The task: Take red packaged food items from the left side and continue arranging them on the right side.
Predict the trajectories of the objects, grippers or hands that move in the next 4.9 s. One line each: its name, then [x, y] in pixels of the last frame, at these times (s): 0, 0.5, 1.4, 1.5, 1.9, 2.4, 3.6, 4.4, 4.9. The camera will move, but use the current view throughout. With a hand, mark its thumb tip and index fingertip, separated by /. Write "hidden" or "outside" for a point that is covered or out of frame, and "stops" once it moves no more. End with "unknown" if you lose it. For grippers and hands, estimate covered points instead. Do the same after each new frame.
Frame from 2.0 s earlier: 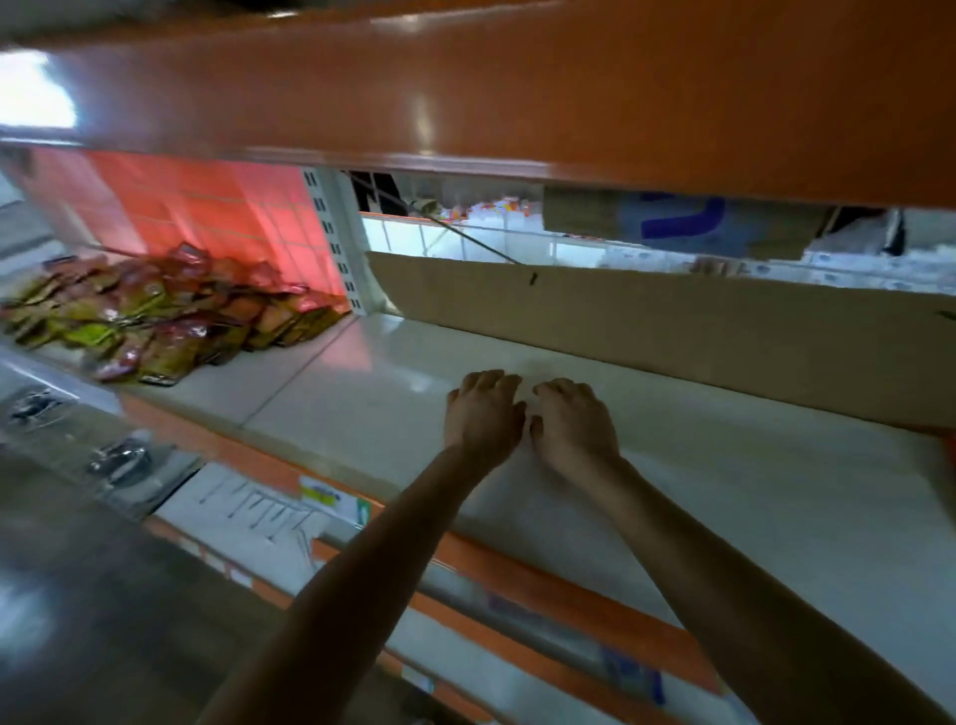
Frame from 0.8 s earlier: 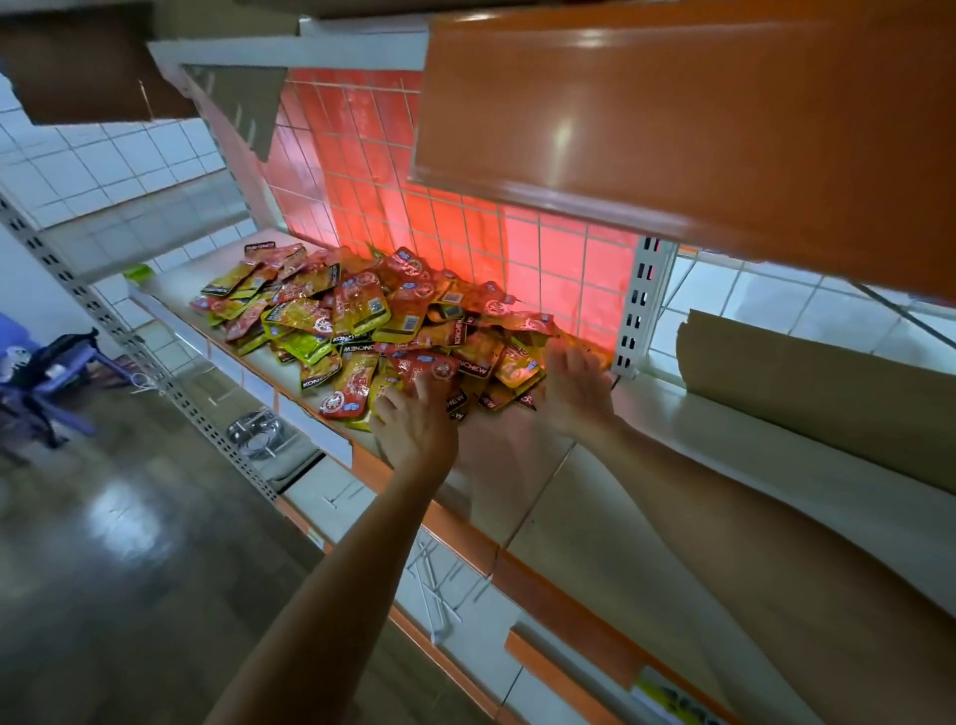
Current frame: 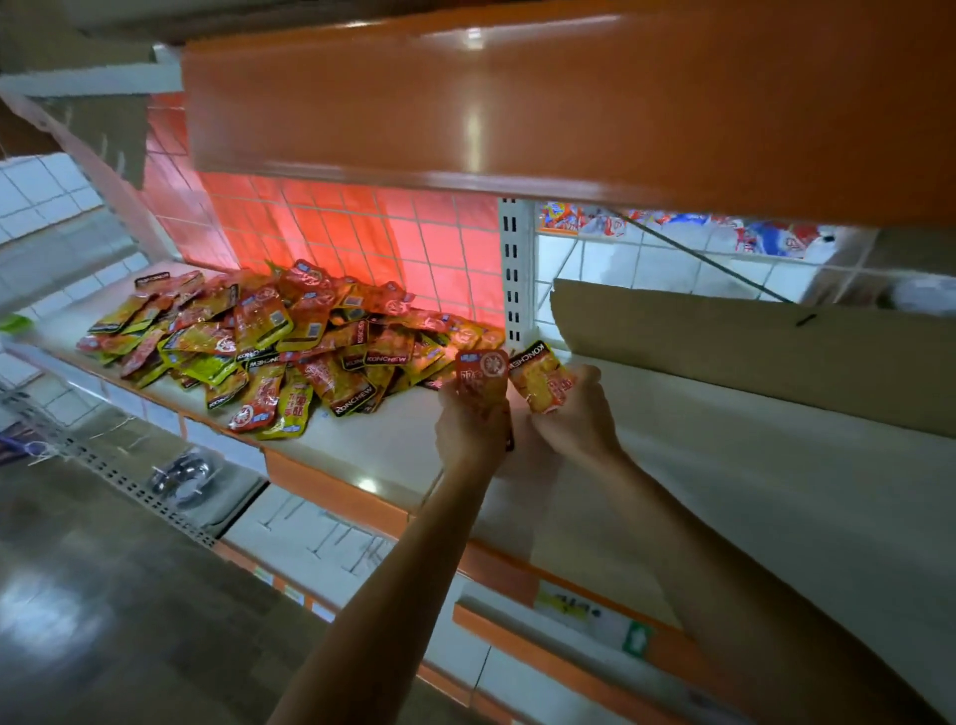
red and yellow snack packet: [484, 389] [724, 400] outside outside outside outside outside stops
red and yellow snack packet: [541, 378] [806, 448] outside outside outside outside outside outside outside
left hand: [499, 392]/[463, 383] [744, 435]/[707, 392] outside outside outside outside outside outside outside
right hand: [520, 402]/[564, 380] [793, 449]/[805, 427] outside outside outside outside outside outside outside

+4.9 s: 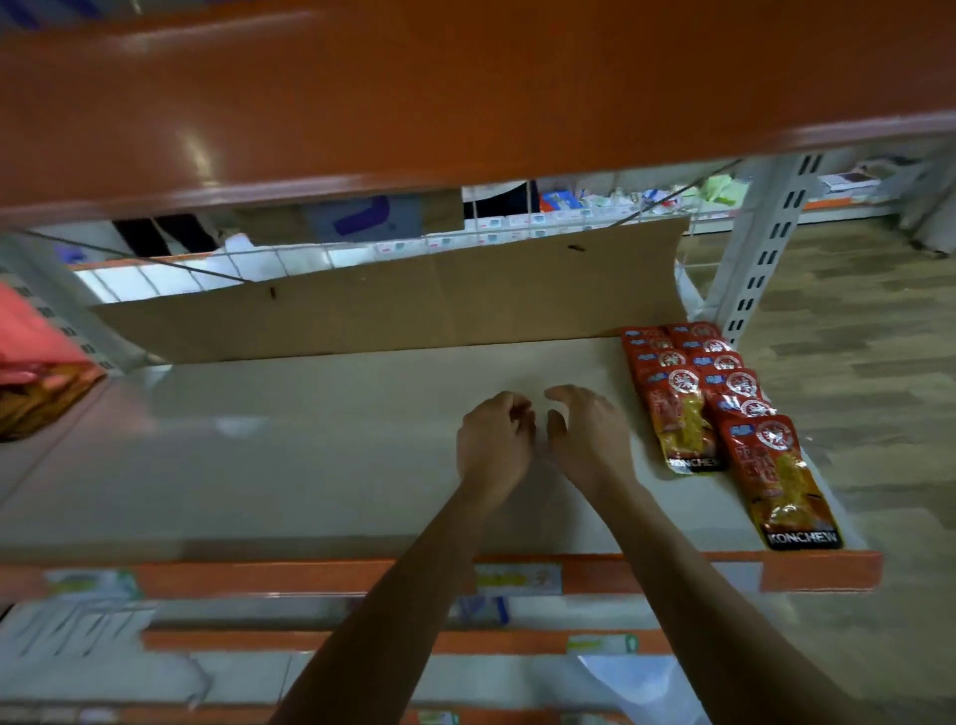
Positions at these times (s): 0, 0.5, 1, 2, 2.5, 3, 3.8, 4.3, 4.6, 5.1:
red and yellow snack packet: hidden hidden hidden hidden outside outside [185, 475] [421, 503] [577, 453] [674, 440]
red and yellow snack packet: hidden hidden hidden hidden hidden outside [139, 496] [436, 610] [601, 523] [754, 431]
left hand: [526, 410]/[528, 402] [182, 500]/[175, 473] outside outside outside outside [151, 489]/[142, 488] [389, 503]/[396, 516] [554, 448]/[560, 457] [646, 419]/[644, 422]
right hand: [557, 413]/[547, 387] [228, 504]/[239, 469] [0, 505]/[21, 473] outside outside outside [183, 530]/[184, 504] [484, 571]/[477, 574] [605, 520]/[624, 496] [759, 415]/[792, 410]

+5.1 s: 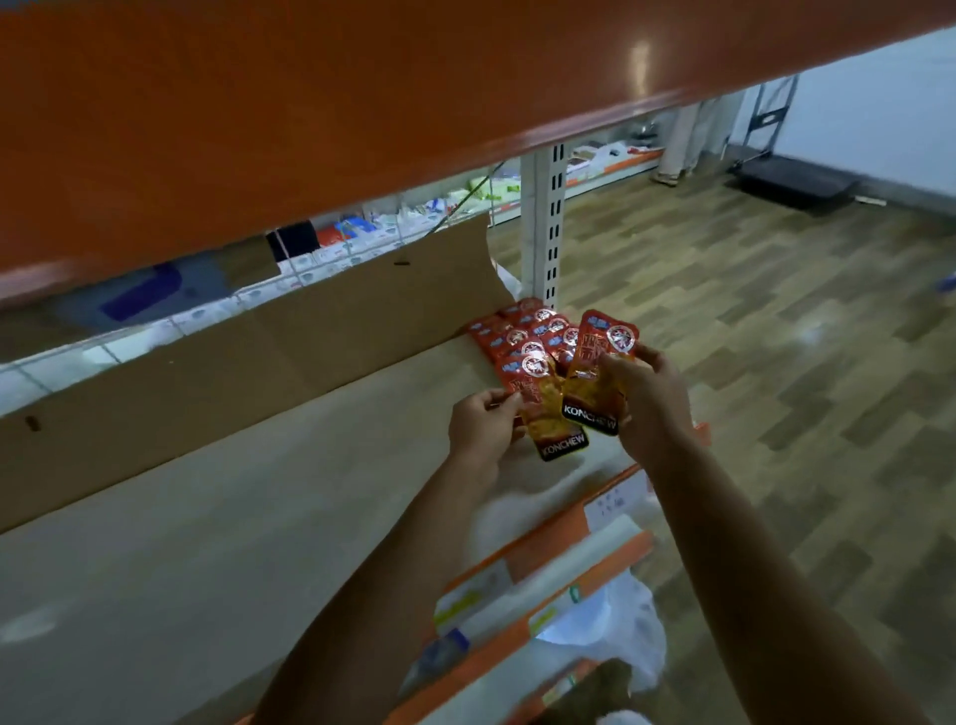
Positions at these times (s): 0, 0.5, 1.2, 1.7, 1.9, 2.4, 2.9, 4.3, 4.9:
red and yellow snack packet: [544, 404] [550, 404] [544, 404] [533, 369] [533, 369] [533, 369] [533, 369] hidden hidden
red and yellow snack packet: [599, 371] [598, 350] [591, 374] [573, 414] [579, 417] stops
left hand: [517, 396]/[517, 399] [527, 393]/[524, 398] [528, 373]/[518, 389] [550, 403]/[541, 402] [556, 407]/[543, 407] [564, 405]/[529, 406] [507, 438]/[482, 425] outside outside
right hand: [598, 357]/[616, 344] [602, 338]/[604, 323] [593, 355]/[595, 337] [603, 370]/[592, 363] [601, 376]/[594, 369] [604, 383]/[597, 371] [527, 438]/[511, 423] outside outside

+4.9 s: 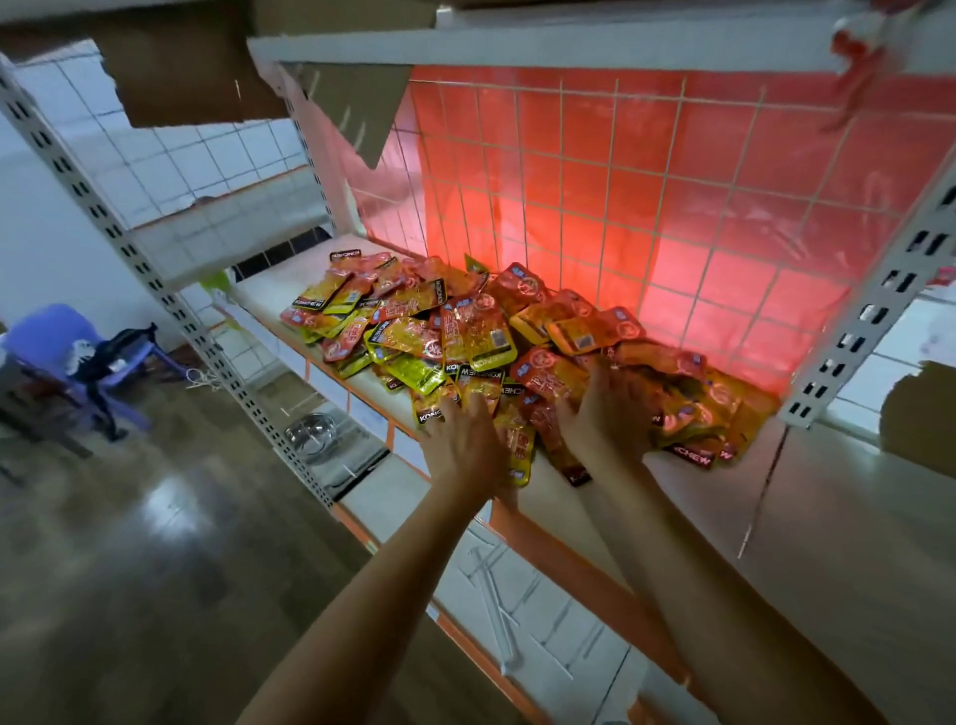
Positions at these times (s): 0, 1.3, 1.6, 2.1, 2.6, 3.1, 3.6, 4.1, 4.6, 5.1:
red and yellow snack packet: hidden [854, 609] outside outside outside outside outside hidden outside outside
red and yellow snack packet: [553, 380] outside outside hidden hidden hidden hidden hidden hidden hidden
left hand: [498, 422]/[474, 410] [815, 596]/[888, 619] outside unknown
right hand: [564, 392]/[597, 360] outside outside unknown

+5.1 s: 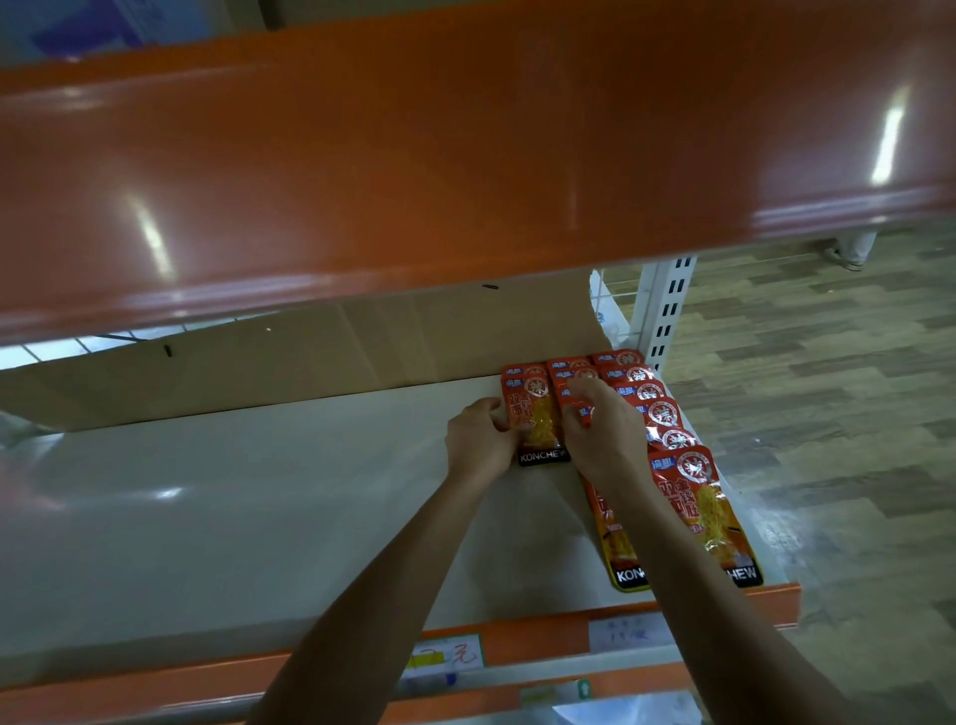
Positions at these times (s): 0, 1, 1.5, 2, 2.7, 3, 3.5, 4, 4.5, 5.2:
red and yellow snack packet: [535, 420] [525, 396] stops
red and yellow snack packet: outside outside outside outside outside outside outside outside [143, 444] [449, 438]
red and yellow snack packet: hidden hidden hidden hidden hidden hidden outside outside [157, 466] [481, 408]
left hand: [527, 420]/[498, 398] [361, 448]/[347, 424] [23, 517]/[5, 492] outside outside outside outside outside [147, 471]/[144, 444] [434, 435]/[437, 431]
right hand: [568, 404]/[569, 382] [383, 454]/[381, 426] [29, 527]/[54, 492] outside outside outside outside outside [170, 461]/[210, 406] [512, 402]/[508, 397]

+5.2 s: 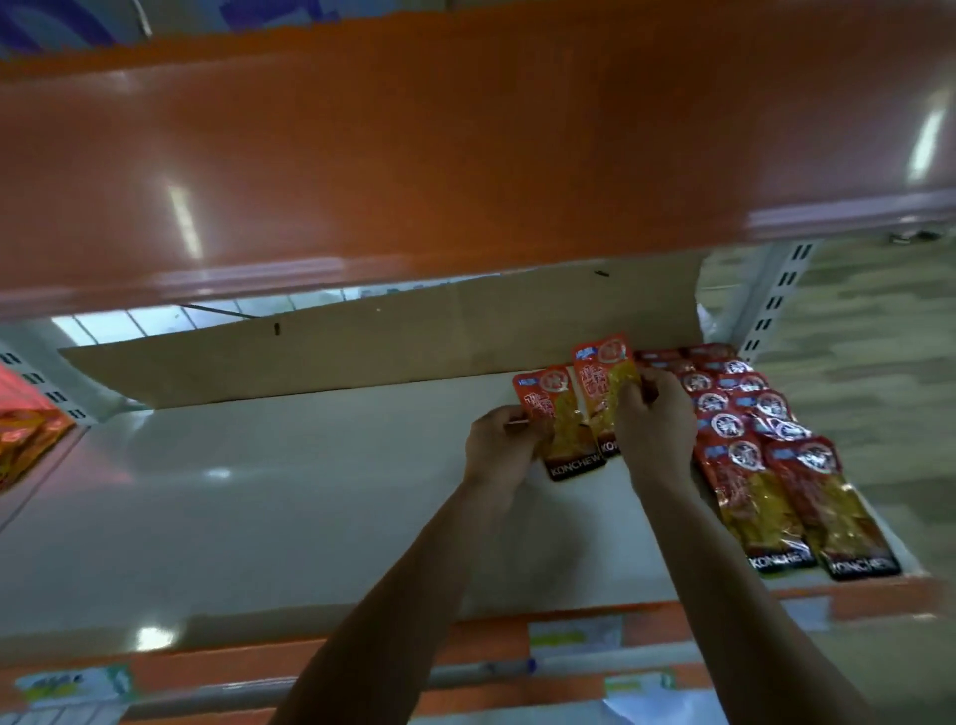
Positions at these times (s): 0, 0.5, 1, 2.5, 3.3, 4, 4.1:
red and yellow snack packet: [559, 423] [637, 431] [644, 429] [635, 393] [635, 393] hidden hidden
red and yellow snack packet: [608, 392] [686, 401] [705, 409] [668, 454] [655, 453] hidden hidden
left hand: [544, 420]/[546, 416] [623, 426]/[623, 426] [637, 423]/[621, 421] [634, 437]/[622, 426] [461, 427]/[449, 410] [71, 492]/[27, 469] [22, 499]/outside
right hand: [631, 388]/[624, 383] [716, 407]/[706, 386] [739, 412]/[738, 383] [706, 428]/[705, 405] [495, 438]/[493, 411] [86, 503]/[100, 468] [40, 508]/[58, 474]

